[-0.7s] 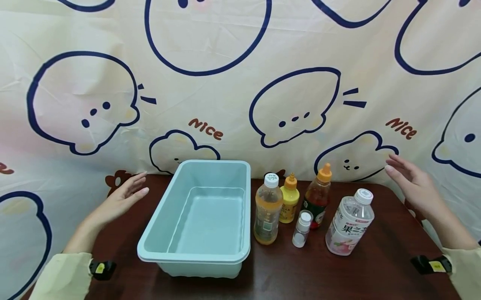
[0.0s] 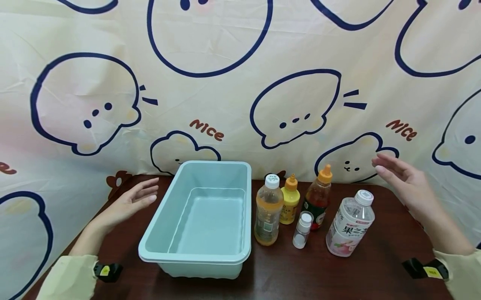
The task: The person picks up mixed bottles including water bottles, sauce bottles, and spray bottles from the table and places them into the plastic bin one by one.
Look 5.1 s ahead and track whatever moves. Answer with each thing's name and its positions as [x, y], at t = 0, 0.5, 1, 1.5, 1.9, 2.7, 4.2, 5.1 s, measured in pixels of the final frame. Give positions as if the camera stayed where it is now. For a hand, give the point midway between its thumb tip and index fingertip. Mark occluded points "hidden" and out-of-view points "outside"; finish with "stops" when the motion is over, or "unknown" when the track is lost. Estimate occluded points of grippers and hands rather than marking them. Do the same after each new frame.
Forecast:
left hand: [151, 188] [154, 191] [159, 194] [163, 193] [165, 193] stops
right hand: [371, 162] [358, 164] [347, 169] [334, 176] [320, 184] [310, 197] [299, 213] [297, 216]

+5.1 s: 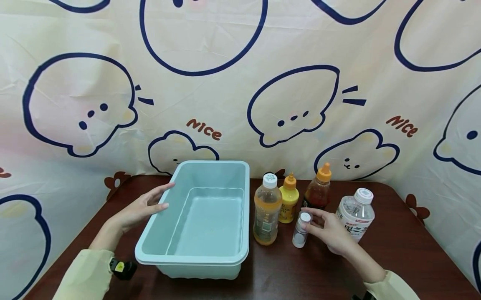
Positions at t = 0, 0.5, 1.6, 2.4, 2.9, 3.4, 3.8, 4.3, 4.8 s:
small clear bottle with white cap: [302, 230] [302, 230] [299, 227] [292, 228] [285, 222] [278, 217] [270, 214] [261, 211] [250, 205]
right hand: [296, 216] [296, 216] [294, 211] [288, 212] [281, 205] [273, 199] [266, 197] [257, 192] [245, 187]

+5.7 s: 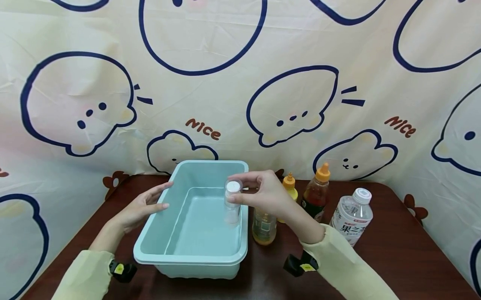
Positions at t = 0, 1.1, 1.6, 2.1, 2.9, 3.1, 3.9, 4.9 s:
small clear bottle with white cap: [232, 204] [222, 221] [221, 226] [220, 228] [219, 234] [220, 235] [221, 238] [221, 242]
right hand: [224, 187] [212, 207] [210, 214] [210, 218] [209, 224] [210, 226] [210, 232] [213, 238]

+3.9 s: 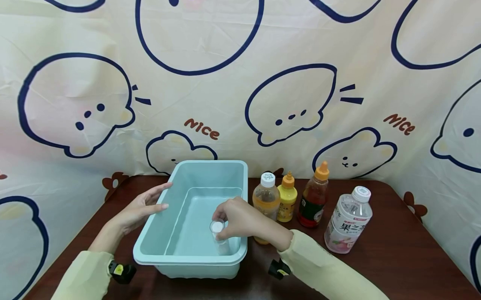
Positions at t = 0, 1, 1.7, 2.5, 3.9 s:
right hand: [210, 232] [213, 238] [211, 237] [206, 225] [216, 199]

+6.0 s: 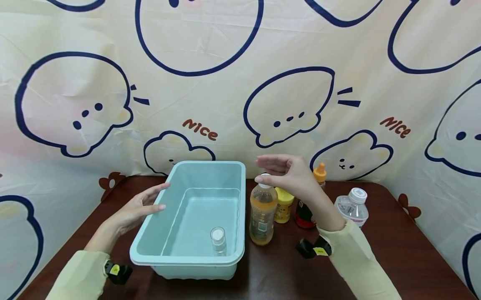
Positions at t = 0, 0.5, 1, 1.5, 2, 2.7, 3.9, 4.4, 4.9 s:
right hand: [253, 169] [262, 167] [265, 167] [266, 170] [264, 175] [261, 180] [260, 180] [260, 177] [263, 173]

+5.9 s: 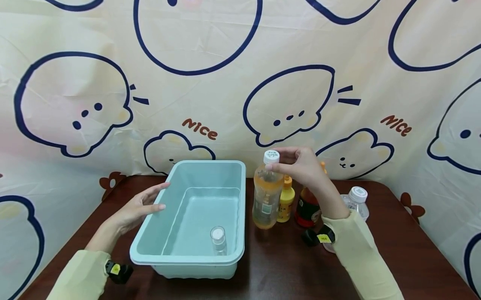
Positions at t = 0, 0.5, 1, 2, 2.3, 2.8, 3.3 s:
clear orange-tinted drink bottle with white cap: [268, 191] [268, 187] [269, 183] [267, 175] [267, 175] [267, 171] [263, 167]
right hand: [265, 159] [266, 154] [266, 150] [265, 138] [264, 136] [265, 130] [262, 125]

